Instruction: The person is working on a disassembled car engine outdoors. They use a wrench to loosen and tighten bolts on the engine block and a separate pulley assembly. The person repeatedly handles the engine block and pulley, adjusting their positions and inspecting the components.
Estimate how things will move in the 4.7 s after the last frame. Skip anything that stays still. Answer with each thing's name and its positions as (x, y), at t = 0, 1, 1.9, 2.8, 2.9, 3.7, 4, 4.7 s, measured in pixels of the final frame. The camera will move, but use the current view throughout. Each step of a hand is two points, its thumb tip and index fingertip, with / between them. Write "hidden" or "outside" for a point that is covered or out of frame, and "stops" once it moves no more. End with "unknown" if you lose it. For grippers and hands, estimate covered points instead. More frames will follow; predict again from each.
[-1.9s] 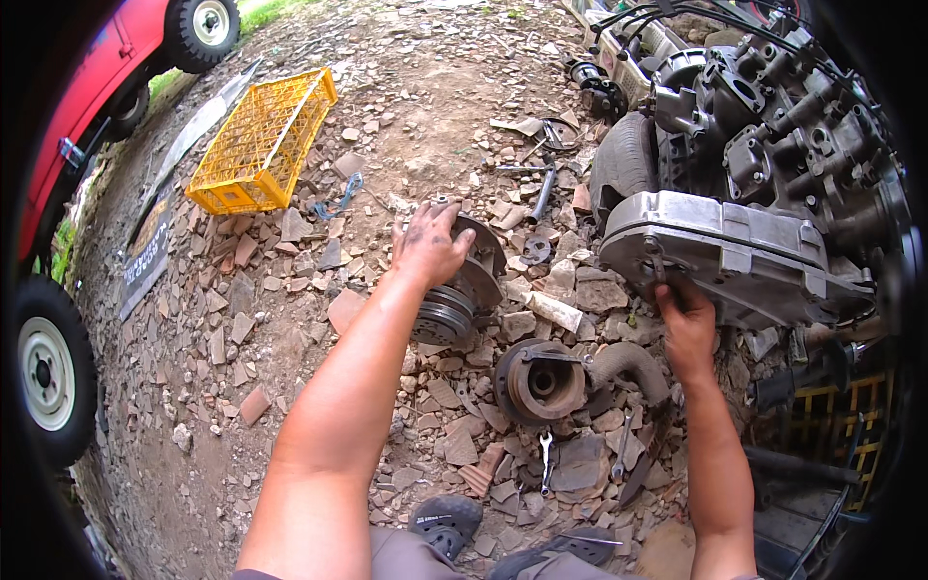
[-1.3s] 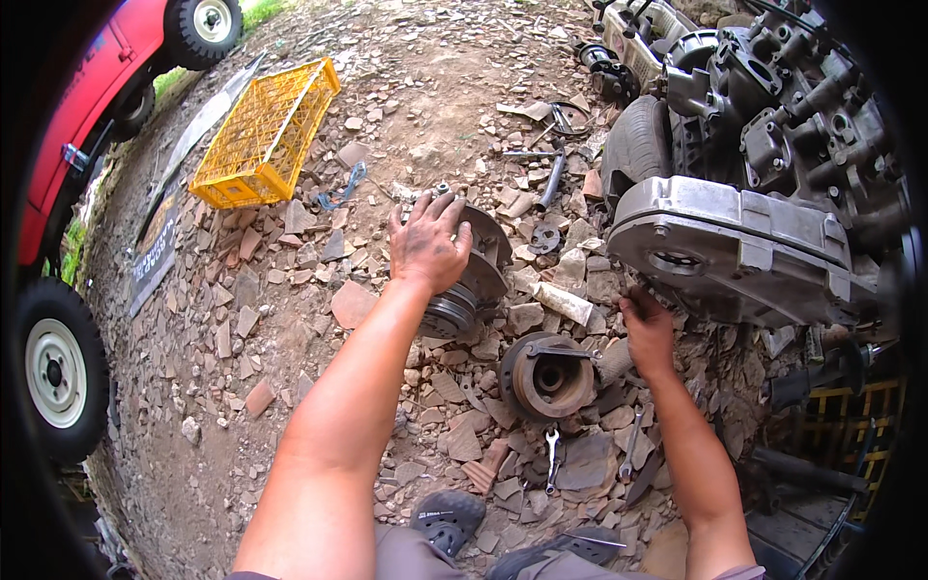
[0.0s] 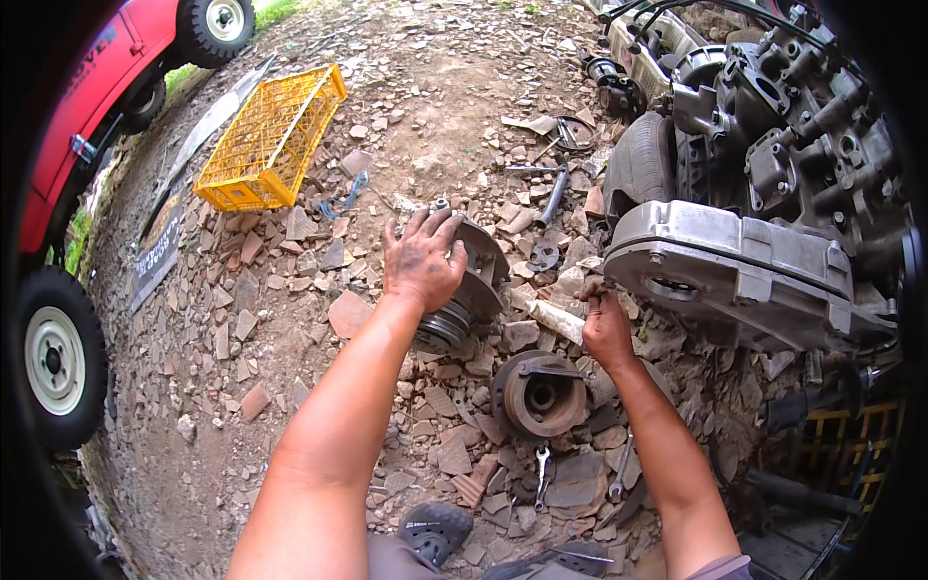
small steel combination wrench: (597, 287) (604, 288) (589, 292) (666, 291) (665, 289) (660, 299) (631, 305) (559, 266)
right hand: (590, 296)/(585, 290) (623, 297)/(630, 287) (549, 315)/(548, 306) (683, 316)/(672, 295) (684, 316)/(671, 293) (678, 313)/(677, 297) (629, 319)/(631, 315) (580, 253)/(571, 249)

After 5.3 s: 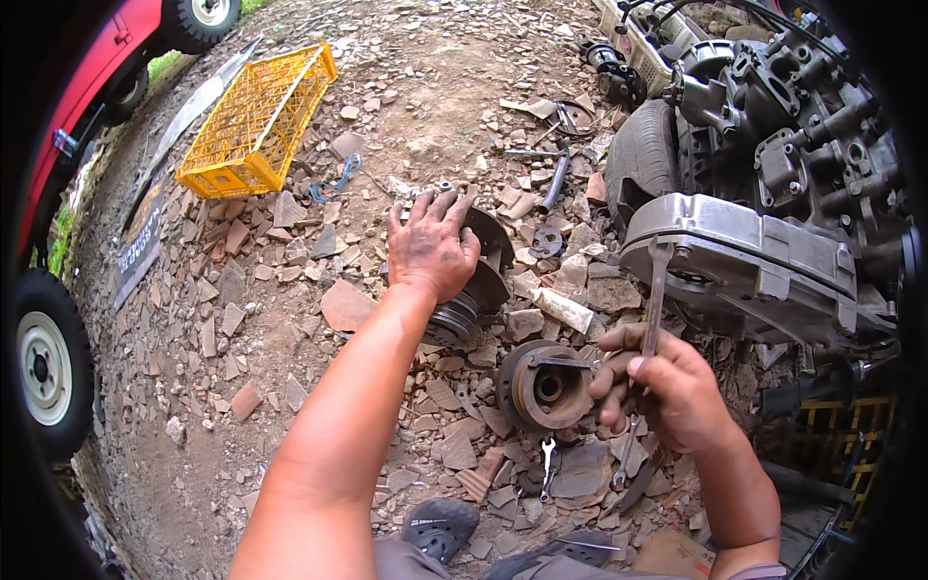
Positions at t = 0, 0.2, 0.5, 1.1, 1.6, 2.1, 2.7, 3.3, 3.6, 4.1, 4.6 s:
small steel combination wrench: (654, 302) (667, 347) (620, 428) (611, 449) (606, 461) stops
shiny steel combination wrench: (547, 468) (547, 468) (547, 468) (547, 468) (547, 468) (547, 468) (547, 468) (547, 468) (558, 464) (647, 420) (664, 343)
thin metal rod: (590, 545) (590, 545) (590, 545) (590, 545) (590, 545) (590, 545) (611, 516) (670, 468) stops
left hand: (469, 231)/(465, 197) (473, 231)/(468, 196) (465, 224)/(462, 188) (459, 218)/(455, 185) (451, 209)/(447, 176) (450, 208)/(446, 177) (451, 210)/(445, 178) (457, 214)/(451, 182) (461, 225)/(459, 190) stops
right hand: (645, 354)/(620, 338) (675, 370)/(665, 368) (628, 432)/(632, 428) (616, 445)/(614, 434) (624, 494)/(620, 484) (594, 527)/(603, 522) (625, 526)/(631, 514) (555, 454)/(567, 447) (556, 452)/(567, 446) (660, 382)/(651, 371) (688, 368)/(681, 347)

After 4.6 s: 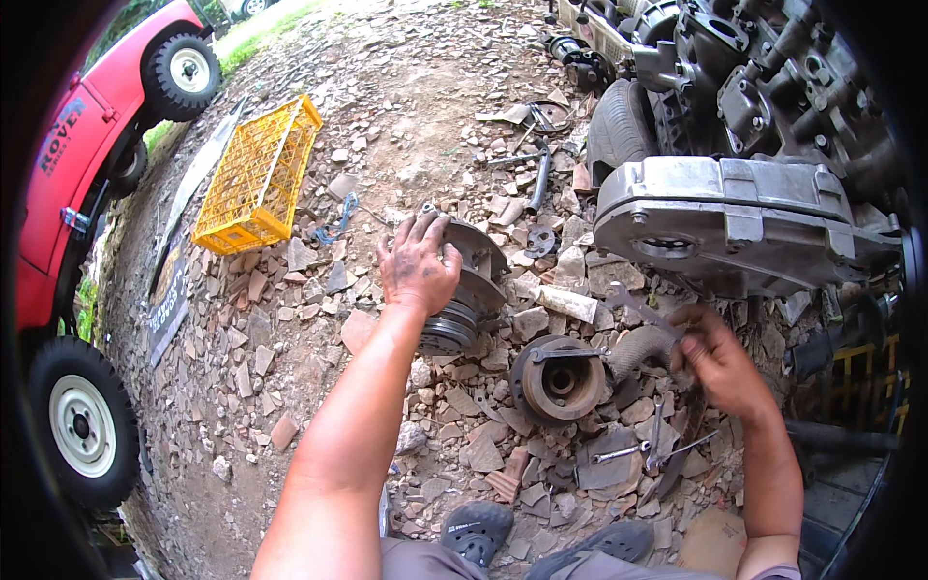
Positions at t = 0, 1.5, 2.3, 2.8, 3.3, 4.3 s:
shiny steel combination wrench: (652, 316) (688, 246) (628, 265) (666, 179) (692, 259) (579, 235)
right hand: (686, 338)/(676, 318) (719, 271)/(719, 261) (618, 276)/(603, 284) (671, 192)/(649, 185) (746, 291)/(728, 265) (526, 223)/(492, 247)

